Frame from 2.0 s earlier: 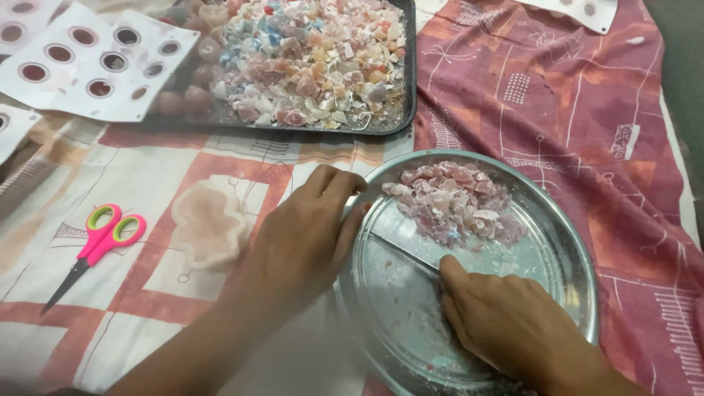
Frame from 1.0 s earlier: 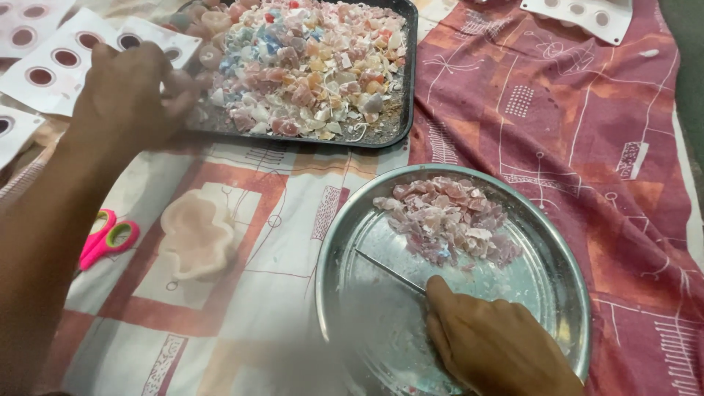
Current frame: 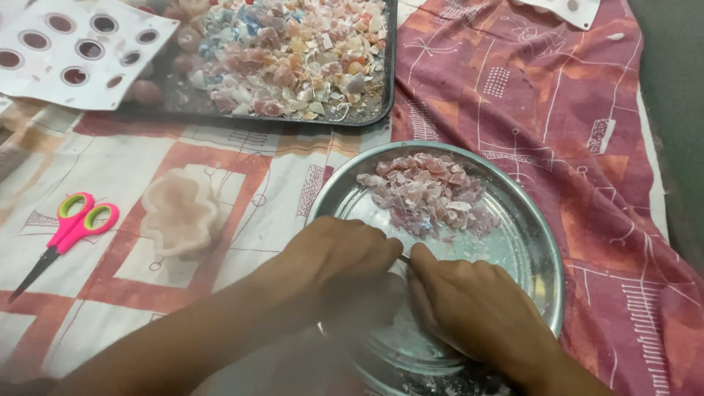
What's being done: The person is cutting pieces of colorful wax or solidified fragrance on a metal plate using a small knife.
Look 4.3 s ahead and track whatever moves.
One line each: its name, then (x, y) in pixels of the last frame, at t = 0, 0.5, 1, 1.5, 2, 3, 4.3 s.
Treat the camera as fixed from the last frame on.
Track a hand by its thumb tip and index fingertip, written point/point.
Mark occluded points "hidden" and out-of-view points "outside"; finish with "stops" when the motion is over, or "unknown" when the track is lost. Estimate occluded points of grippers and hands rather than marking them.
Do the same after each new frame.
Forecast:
small knife: (404, 259) (395, 254) (394, 236) (439, 196) (443, 200) (433, 213) (413, 261)
round pink wax piece: hidden (380, 273) (367, 268) (371, 270) (369, 278) stops
left hand: (389, 292)/(371, 271) (386, 280)/(364, 259) (371, 279)/(341, 261) (373, 274)/(348, 258) (400, 219)/(384, 180) (390, 218)/(395, 187) (403, 245)/(392, 231)
right hand: (414, 278)/(421, 266) (411, 278)/(417, 264) (429, 267)/(439, 264) (467, 242)/(454, 210) (469, 247)/(471, 268) (464, 254)/(473, 268) (429, 290)/(455, 281)

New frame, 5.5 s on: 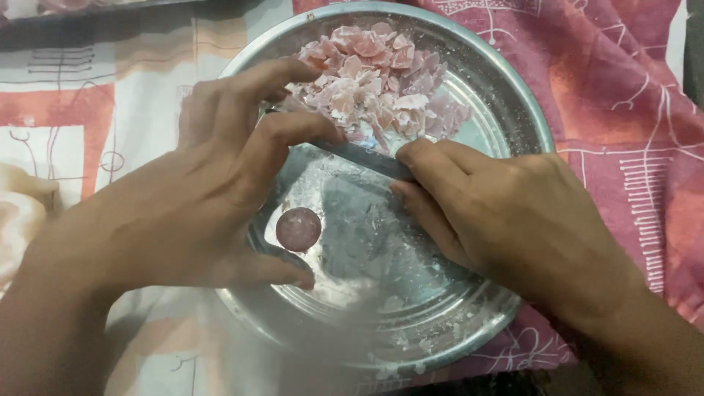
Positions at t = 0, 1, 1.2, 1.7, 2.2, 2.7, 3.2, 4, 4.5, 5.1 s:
small knife: (368, 158) (378, 154) (354, 183) (351, 195) (347, 188) (342, 193) (345, 196) (344, 199) (358, 211) (387, 223)
round pink wax piece: (298, 229) (324, 203) (324, 206) (324, 206) (324, 206) (341, 208) (345, 211) (342, 211) (346, 221) (346, 221)
left hand: (297, 267)/(322, 134) (334, 241)/(314, 159) (341, 229)/(324, 131) (309, 136)/(317, 57) (342, 222)/(336, 97) (339, 235)/(336, 192) (340, 238)/(343, 192) (333, 241)/(339, 195) (349, 151)/(348, 79) (366, 146)/(337, 57)
right hand: (397, 198)/(421, 169) (422, 196)/(441, 176) (411, 220)/(427, 196) (401, 231)/(402, 205) (401, 223)/(404, 199) (404, 224)/(401, 192) (407, 234)/(390, 195) (412, 238)/(400, 204) (406, 243)/(393, 210) (427, 250)/(431, 230)

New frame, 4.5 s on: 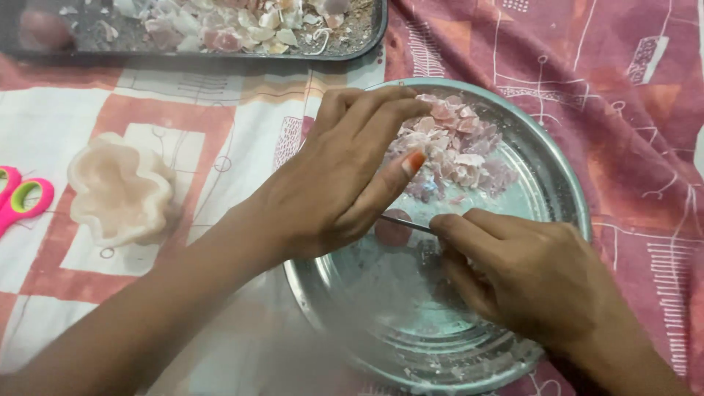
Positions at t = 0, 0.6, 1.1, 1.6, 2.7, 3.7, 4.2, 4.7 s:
small knife: (407, 223) (429, 241) (416, 256) (427, 234) (408, 232) (408, 188) (432, 222) (423, 234)
round pink wax piece: (393, 228) (393, 228) (393, 228) (393, 228) (393, 228) (410, 213) (411, 234) hidden
left hand: (413, 168)/(419, 112) (424, 169)/(410, 94) (411, 164)/(412, 88) (432, 176)/(431, 97) (413, 160)/(414, 77) (420, 237)/(398, 222) (468, 147)/(424, 133) (455, 145)/(428, 77)
right hand: (447, 259)/(439, 227) (464, 272)/(470, 255) (468, 272)/(451, 254) (456, 261)/(460, 241) (455, 244)/(450, 233) (451, 239)/(464, 223) (454, 250)/(465, 241) (467, 264)/(465, 246)

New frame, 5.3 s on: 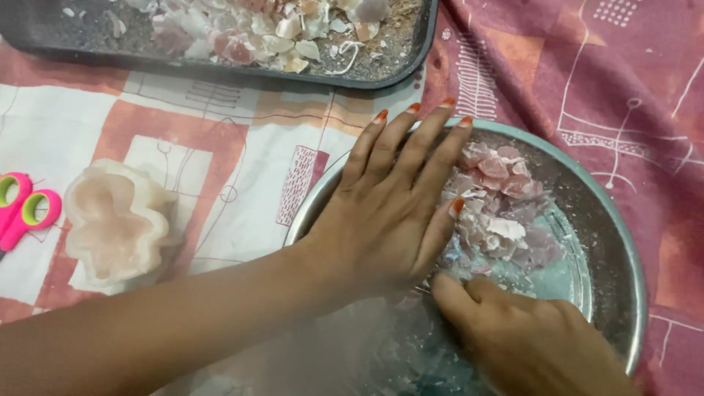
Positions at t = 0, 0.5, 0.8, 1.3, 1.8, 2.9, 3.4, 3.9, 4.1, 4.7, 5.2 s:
small knife: (422, 289) (462, 243) (452, 224) (449, 282) (448, 277) (437, 265) (461, 238) (432, 255) (455, 280) (454, 276) (429, 275)
round pink wax piece: hidden hidden (425, 288) (418, 299) (418, 299) (418, 299) (416, 287) (434, 274) (430, 274) (421, 274) hidden
left hand: (453, 204)/(456, 125) (446, 269)/(436, 224) (437, 316)/(417, 295) (456, 279)/(402, 252) (501, 204)/(481, 107) (490, 178)/(492, 97) (426, 316)/(408, 290) (441, 301)/(414, 281) (479, 275)/(418, 257) (514, 200)/(498, 105) (494, 200)/(501, 113)
right hand: (476, 312)/(458, 294) (483, 276)/(489, 244) (489, 282)/(498, 284) (472, 321)/(484, 307) (474, 317)/(495, 309) (478, 303)/(483, 281) (495, 304)/(510, 273) (469, 323)/(480, 294) (466, 326)/(477, 293) (471, 319)/(471, 283) (475, 328)/(469, 291)

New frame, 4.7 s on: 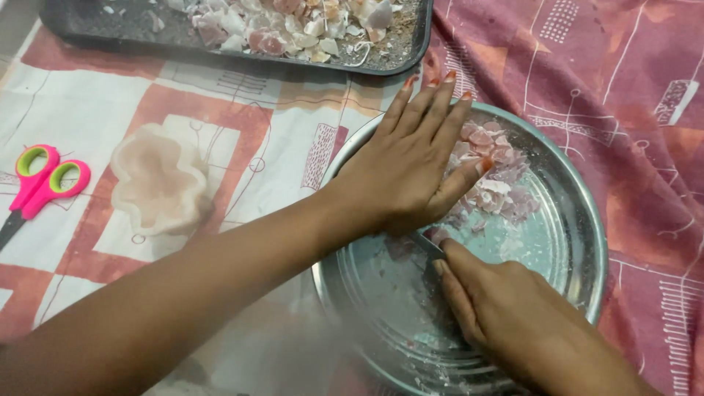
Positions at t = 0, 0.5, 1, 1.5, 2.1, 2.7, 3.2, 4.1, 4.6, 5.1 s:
small knife: (429, 245) (407, 248) (462, 206) (506, 205) (470, 248) (447, 228) (425, 228) (443, 248) (432, 270) (426, 270)
cut pink wax chunk: hidden hidden (426, 227) (426, 227) (412, 246) (408, 248) (405, 245) hidden hidden hidden
left hand: (474, 169)/(457, 99) (459, 173)/(460, 105) (429, 199)/(430, 157) (386, 198)/(383, 178) (416, 254)/(401, 237) (402, 261)/(391, 236) (418, 242)/(400, 230) (506, 175)/(475, 124) (476, 186)/(478, 123) (461, 187)/(478, 127)
right hand: (445, 278)/(443, 253) (449, 289)/(441, 259) (497, 260)/(506, 267) (525, 269)/(545, 271) (519, 299)/(531, 298) (489, 285)/(505, 285) (464, 283)/(475, 280) (465, 288)/(466, 263) (456, 304)/(465, 293) (461, 308)/(461, 291)

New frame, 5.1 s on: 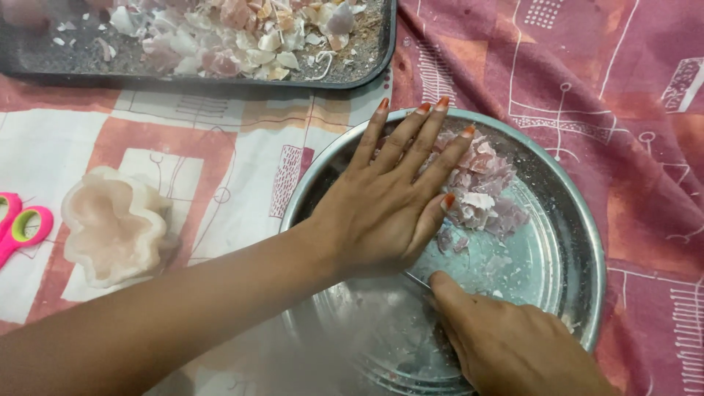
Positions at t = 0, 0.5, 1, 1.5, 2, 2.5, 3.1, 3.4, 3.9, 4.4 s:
small knife: (417, 280) (410, 256) (461, 214) (418, 200) (403, 222) (412, 215) (416, 220) (407, 220) (416, 222) (413, 240)
cut pink wax chunk: hidden hidden (396, 265) (396, 265) (391, 246) (398, 249) (401, 259) (404, 285) (404, 257) (401, 258)
left hand: (442, 201)/(458, 133) (449, 185)/(463, 119) (406, 274)/(400, 236) (385, 290)/(387, 241) (385, 259)/(376, 239) (388, 263)/(377, 237) (389, 272)/(384, 245) (399, 296)/(393, 242) (381, 272)/(383, 256) (391, 280)/(383, 251)
right hand: (453, 321)/(454, 301) (462, 298)/(446, 264) (501, 277)/(521, 272) (462, 251)/(469, 237) (446, 287)/(451, 263) (455, 283)/(466, 267) (462, 288)/(470, 278) (454, 288)/(464, 277) (462, 290)/(475, 279) (464, 304)/(468, 284)

